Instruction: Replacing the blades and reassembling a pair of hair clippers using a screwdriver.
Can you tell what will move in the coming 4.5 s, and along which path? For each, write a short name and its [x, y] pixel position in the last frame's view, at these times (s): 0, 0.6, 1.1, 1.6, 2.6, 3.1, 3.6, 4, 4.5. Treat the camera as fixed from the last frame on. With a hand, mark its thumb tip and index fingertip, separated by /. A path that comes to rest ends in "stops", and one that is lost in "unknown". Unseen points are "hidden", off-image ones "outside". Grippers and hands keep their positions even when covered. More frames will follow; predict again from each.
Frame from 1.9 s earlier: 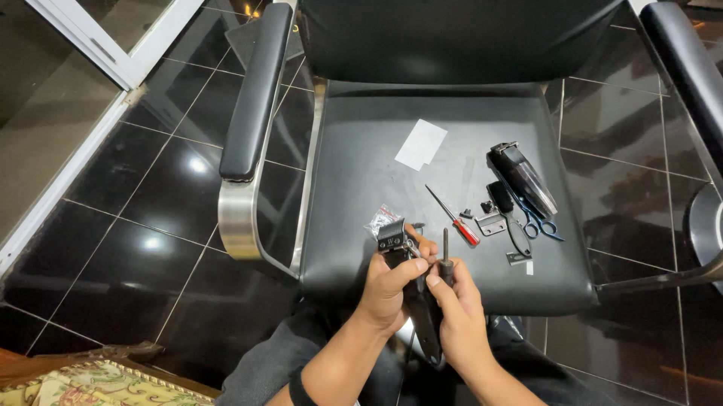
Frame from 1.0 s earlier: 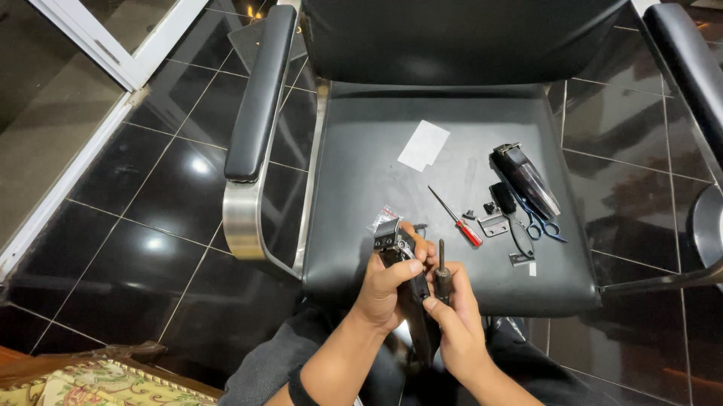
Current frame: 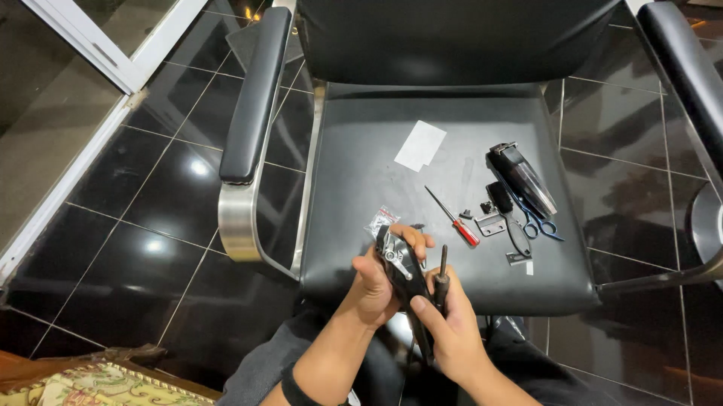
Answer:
black hair clipper with silver side lever: [410, 289] [411, 291] [410, 295] [412, 295] [413, 295] [421, 297] [421, 299] [414, 297] [412, 296]
left hand: [352, 268]/[414, 245] [354, 264]/[418, 241] [356, 259]/[421, 259] [360, 256]/[423, 261] [360, 261]/[424, 266] [384, 280]/[440, 269] [385, 282]/[440, 271] [370, 270]/[431, 262] [366, 266]/[427, 262]
right hand: [417, 301]/[426, 292] [407, 318]/[426, 292] [404, 325]/[427, 256] [400, 323]/[422, 263] [396, 327]/[429, 255] [419, 297]/[427, 259] [423, 293]/[424, 270] [408, 325]/[425, 257] [410, 326]/[424, 254]

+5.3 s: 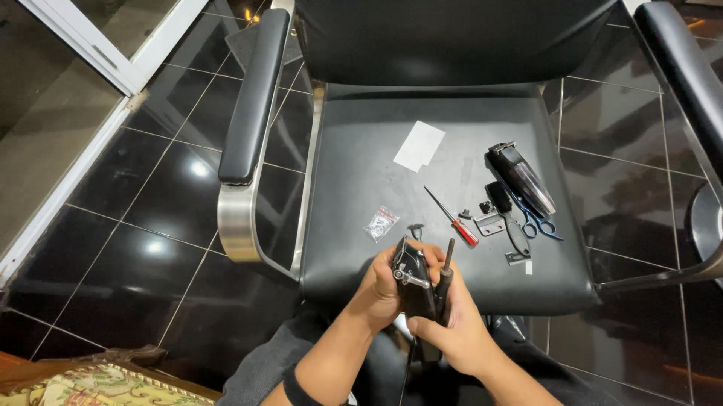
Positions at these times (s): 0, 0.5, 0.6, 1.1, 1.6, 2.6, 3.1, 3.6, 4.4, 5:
left hand: [375, 275]/[431, 264] [366, 268]/[426, 262] [367, 269]/[428, 262] [365, 267]/[428, 265] [369, 271]/[429, 264] [372, 276]/[430, 265] [385, 292]/[436, 260] [377, 285]/[433, 261] [370, 282]/[430, 262] [370, 281]/[429, 262]
right hand: [414, 324]/[427, 253] [408, 331]/[421, 251] [406, 328]/[422, 249] [414, 320]/[419, 261] [413, 329]/[418, 256] [419, 327]/[417, 264] [425, 322]/[420, 259] stops

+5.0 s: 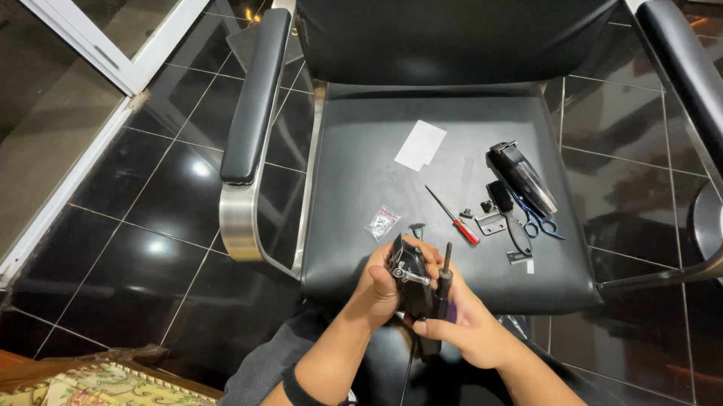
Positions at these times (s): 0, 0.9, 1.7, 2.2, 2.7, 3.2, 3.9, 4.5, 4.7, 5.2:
black hair clipper with silver side lever: [417, 294] [451, 262] [457, 259] [452, 259] [452, 259] [446, 263] stops
black-handled screwdriver: [444, 282] [485, 274] [488, 269] [486, 263] [485, 259] [478, 265] stops
left hand: [371, 281]/[430, 261] [426, 254]/[444, 240] [431, 259]/[445, 235] [432, 256]/[438, 239] [431, 260]/[435, 247] [427, 258]/[426, 247] stops
right hand: [421, 326]/[422, 255] [437, 283]/[464, 255] [438, 281]/[469, 253] [438, 283]/[464, 253] [439, 288]/[469, 264] [432, 292]/[458, 260] stops

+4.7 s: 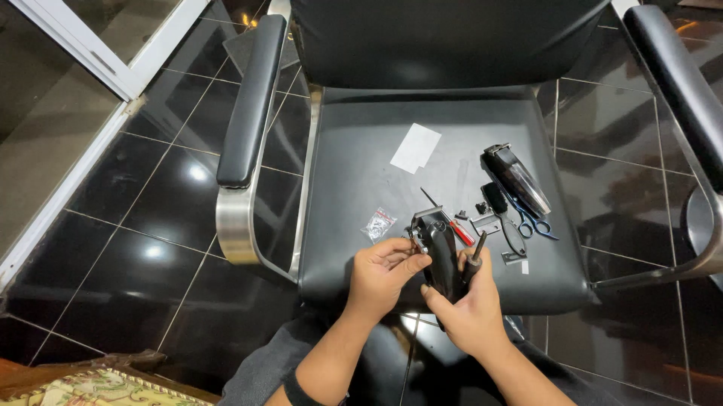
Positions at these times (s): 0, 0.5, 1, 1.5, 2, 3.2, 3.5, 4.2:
black hair clipper with silver side lever: [442, 263] [442, 263] [446, 266] [443, 266] [443, 265] [444, 266] [445, 282] [372, 258]
black-handled screwdriver: [472, 265] [473, 265] [472, 264] [468, 265] [469, 264] [469, 265] [468, 263] [460, 242]
left hand: [424, 259]/[423, 247] [425, 261]/[423, 249] [433, 267]/[425, 256] [427, 262]/[420, 252] [427, 260]/[423, 250] [429, 262]/[423, 252] [429, 259]/[437, 239] [369, 221]/[372, 227]
right hand: [425, 289]/[456, 264] [425, 288]/[456, 262] [427, 285]/[460, 263] [427, 295]/[454, 260] [427, 289]/[456, 260] [426, 286]/[456, 261] [443, 298]/[447, 263] [461, 257]/[463, 245]

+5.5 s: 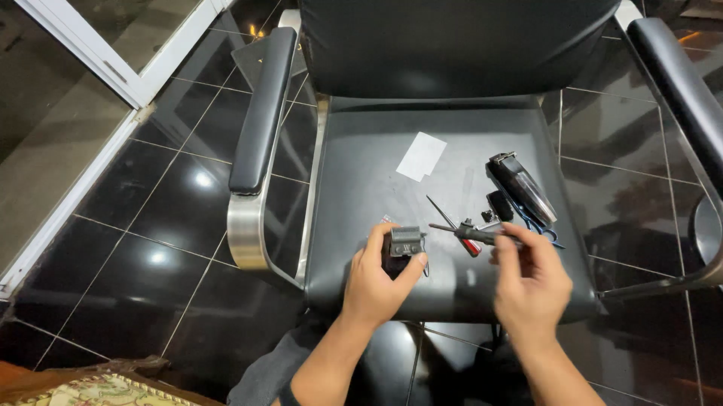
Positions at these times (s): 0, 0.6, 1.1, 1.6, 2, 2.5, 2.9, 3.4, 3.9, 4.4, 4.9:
black hair clipper with silver side lever: [399, 255] [402, 255] [401, 254] [398, 252] [399, 252] [406, 256] [410, 259] [412, 259] [412, 259] [410, 258] [415, 251]
black-handled screwdriver: [474, 235] [471, 256] [470, 256] [463, 257] [465, 258] [469, 265] [470, 267] [474, 265] [469, 264] [471, 259] [475, 253]
left hand: [421, 256]/[401, 232] [415, 254]/[403, 229] [416, 253]/[403, 229] [411, 251]/[395, 230] [412, 252]/[396, 230] [421, 259]/[406, 234] [424, 261]/[407, 236] stops
right hand: [503, 240]/[505, 229] [504, 256]/[504, 251] [503, 256]/[503, 250] [492, 263]/[491, 254] [484, 266]/[486, 249] [475, 270]/[475, 258] [473, 273]/[477, 265] [475, 277]/[481, 255] [482, 266]/[484, 258] [477, 267]/[483, 249] [481, 255]/[478, 251]

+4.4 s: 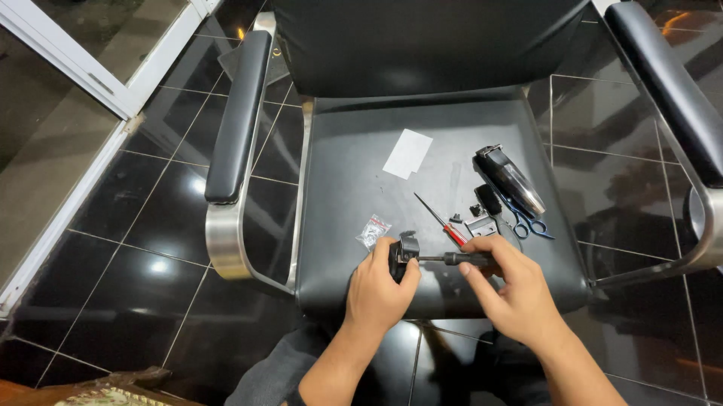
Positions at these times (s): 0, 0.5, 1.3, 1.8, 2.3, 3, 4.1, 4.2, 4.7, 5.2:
black hair clipper with silver side lever: [398, 259] [404, 252] [406, 244] [393, 249] [400, 256] [404, 258] stops
black-handled screwdriver: [458, 258] [464, 251] [468, 245] [468, 249] [459, 265] stops
left hand: [414, 260]/[398, 246] [420, 252]/[399, 241] [423, 240]/[397, 240] [413, 245]/[394, 239] [415, 255]/[401, 242] [416, 259]/[398, 237] stops
right hand: [463, 266]/[469, 248] [470, 253]/[467, 249] [472, 248]/[474, 244] [471, 255]/[480, 244] [468, 271]/[464, 257] [462, 272]/[465, 270] [458, 276]/[464, 265] [458, 275]/[464, 263] stops

